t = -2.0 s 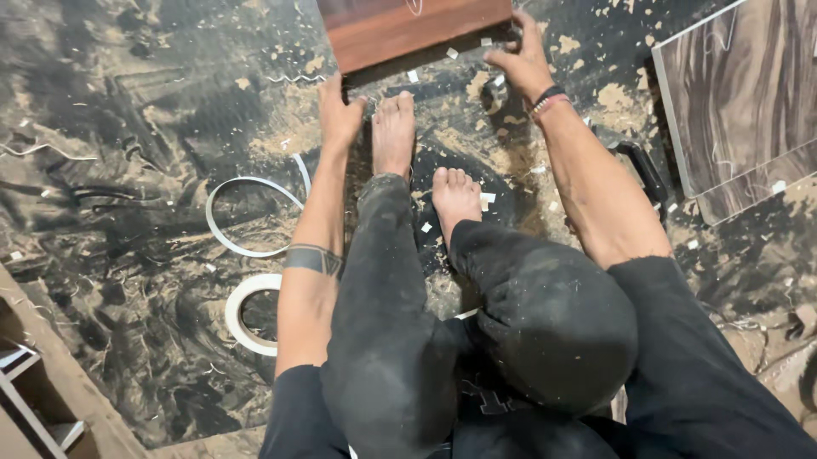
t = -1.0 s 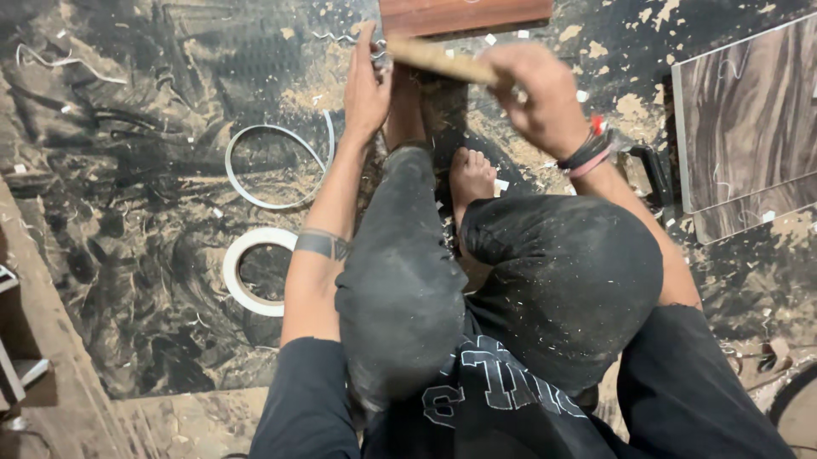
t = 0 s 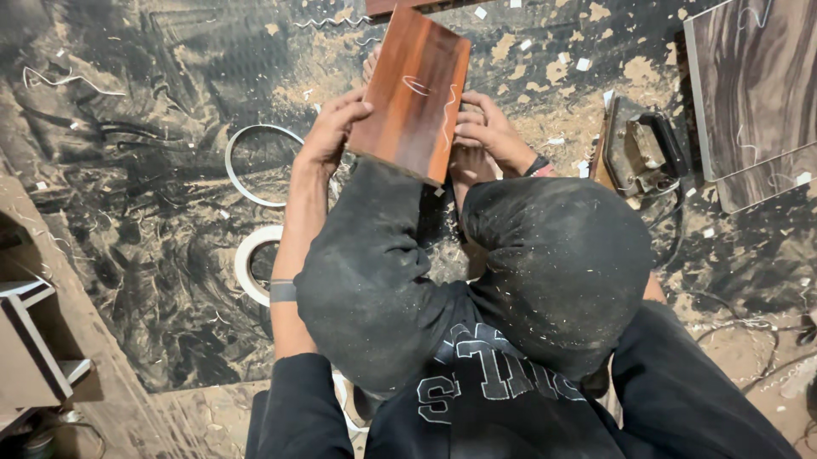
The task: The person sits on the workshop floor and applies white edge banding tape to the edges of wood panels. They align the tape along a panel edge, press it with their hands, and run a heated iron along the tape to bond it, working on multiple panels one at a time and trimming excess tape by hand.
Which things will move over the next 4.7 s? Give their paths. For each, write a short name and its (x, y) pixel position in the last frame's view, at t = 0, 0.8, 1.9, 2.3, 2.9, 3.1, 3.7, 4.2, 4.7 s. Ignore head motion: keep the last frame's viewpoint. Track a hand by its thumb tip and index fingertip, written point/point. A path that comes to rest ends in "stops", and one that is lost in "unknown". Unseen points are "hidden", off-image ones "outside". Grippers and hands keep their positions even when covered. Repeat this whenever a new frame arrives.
reddish-brown wood panel: (410, 96) (484, 59) (504, 56) (514, 70) (547, 52) (530, 59) (487, 75) stops
left hand: (364, 106)/(379, 85) (418, 63)/(424, 25) (474, 131)/(490, 36) (471, 137)/(498, 61) (456, 129)/(473, 73) (460, 134)/(476, 75) (452, 132)/(451, 87) (446, 137)/(429, 127) (444, 139)/(430, 127)
right hand: (460, 128)/(459, 94) (534, 65)/(549, 45) (505, 78)/(539, 61) (577, 30)/outside (617, 55)/outside (589, 81)/(629, 30) (550, 118)/(564, 105) (542, 124)/(557, 112) (538, 126)/(556, 103)

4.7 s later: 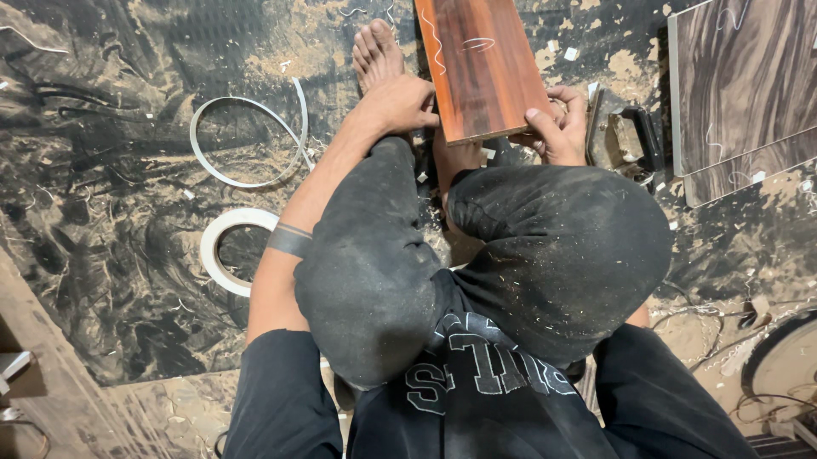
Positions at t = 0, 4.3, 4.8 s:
white edge banding tape: (248, 143) hidden (317, 1)

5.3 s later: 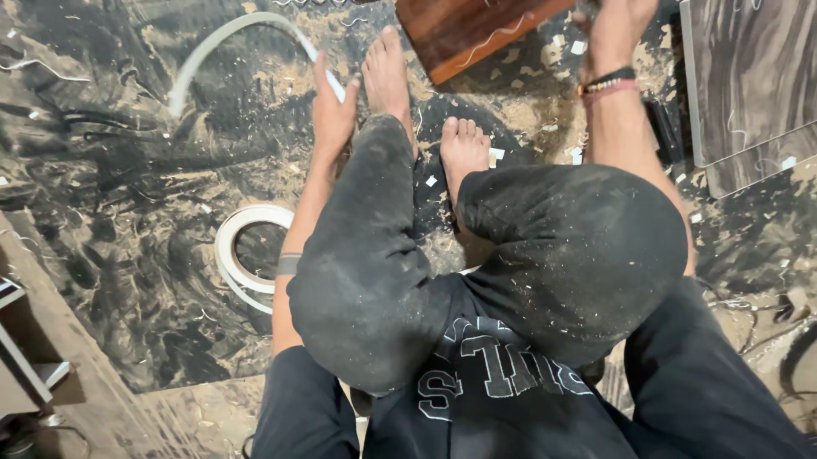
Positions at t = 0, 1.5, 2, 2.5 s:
white edge banding tape: (291, 31) (422, 104) (434, 69) (437, 82)
left hand: (356, 76)/(320, 39) (373, 97)/(371, 86) (427, 1)/(417, 6) (442, 32)/(433, 27)
right hand: outside (479, 64)/(479, 47) (480, 74)/(472, 80) (498, 74)/(517, 55)

